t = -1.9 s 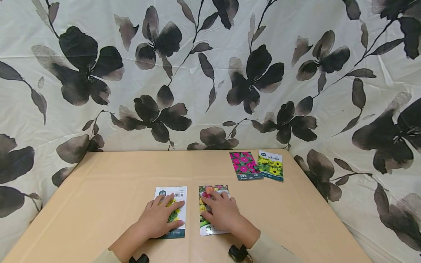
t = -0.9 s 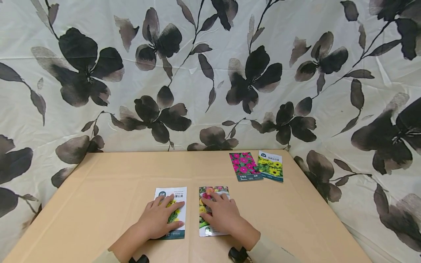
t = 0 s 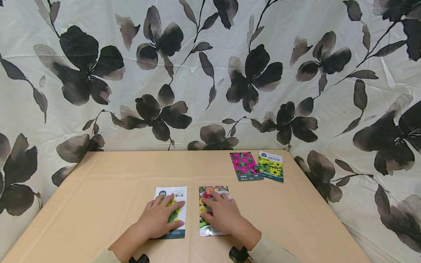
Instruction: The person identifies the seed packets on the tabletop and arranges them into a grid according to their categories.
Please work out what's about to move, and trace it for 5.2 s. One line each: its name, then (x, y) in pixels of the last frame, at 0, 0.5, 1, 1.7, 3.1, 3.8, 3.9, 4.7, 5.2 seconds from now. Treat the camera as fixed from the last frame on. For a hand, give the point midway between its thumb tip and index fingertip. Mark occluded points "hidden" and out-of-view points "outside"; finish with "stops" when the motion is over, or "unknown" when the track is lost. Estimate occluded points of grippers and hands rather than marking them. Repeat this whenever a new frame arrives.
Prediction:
right hand: (199, 210) (201, 206) (206, 197) (218, 175) (238, 163) (236, 163) (236, 163) (236, 164) (235, 159)

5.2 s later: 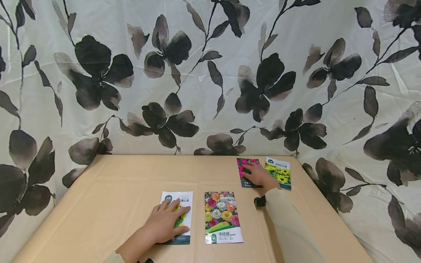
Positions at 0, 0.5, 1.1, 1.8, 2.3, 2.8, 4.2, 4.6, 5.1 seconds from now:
pink flower seed packet: (251, 172) (250, 171) (250, 171) (249, 175) (247, 175) (244, 175) (234, 174) stops
right hand: (242, 170) (241, 169) (239, 170) (238, 172) (237, 172) (233, 173) (223, 172) stops

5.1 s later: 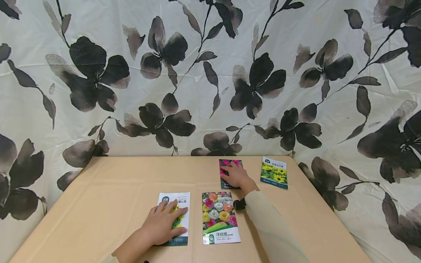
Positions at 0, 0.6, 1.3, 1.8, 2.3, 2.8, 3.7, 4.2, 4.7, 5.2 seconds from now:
pink flower seed packet: (232, 174) (231, 174) (230, 174) (225, 173) (222, 173) (219, 173) (218, 173) (216, 173) (214, 173) (213, 172)
right hand: (220, 172) (218, 172) (217, 172) (212, 172) (209, 172) (206, 172) (204, 172) (203, 173) unknown

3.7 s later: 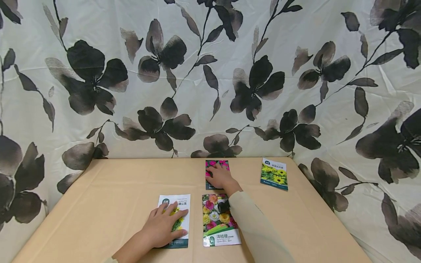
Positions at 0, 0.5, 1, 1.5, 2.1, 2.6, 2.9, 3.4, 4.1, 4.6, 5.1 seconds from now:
pink flower seed packet: (218, 175) (216, 175) (214, 175) (213, 174) (207, 173) (202, 175) (200, 176) (196, 176) (191, 176) (187, 176) (185, 176)

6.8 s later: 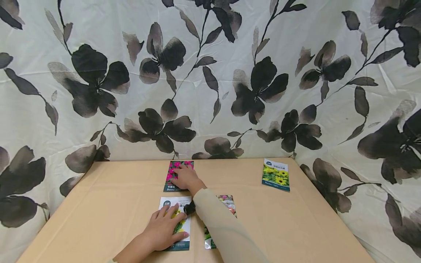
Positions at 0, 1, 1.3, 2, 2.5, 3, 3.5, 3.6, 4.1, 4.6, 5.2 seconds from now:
right hand: (170, 176) (168, 177) (169, 177) (170, 178) (173, 175) (187, 172) (204, 172) (207, 172) (224, 174) (245, 174) (263, 173)

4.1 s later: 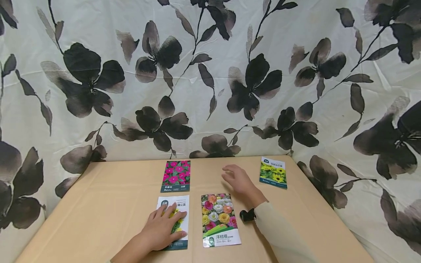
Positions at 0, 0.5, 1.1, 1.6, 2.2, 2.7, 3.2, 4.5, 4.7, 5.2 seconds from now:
right hand: (221, 173) (243, 173) (260, 171) (265, 171) (266, 169) (265, 170) (264, 170) (261, 171) (261, 172) (257, 173)

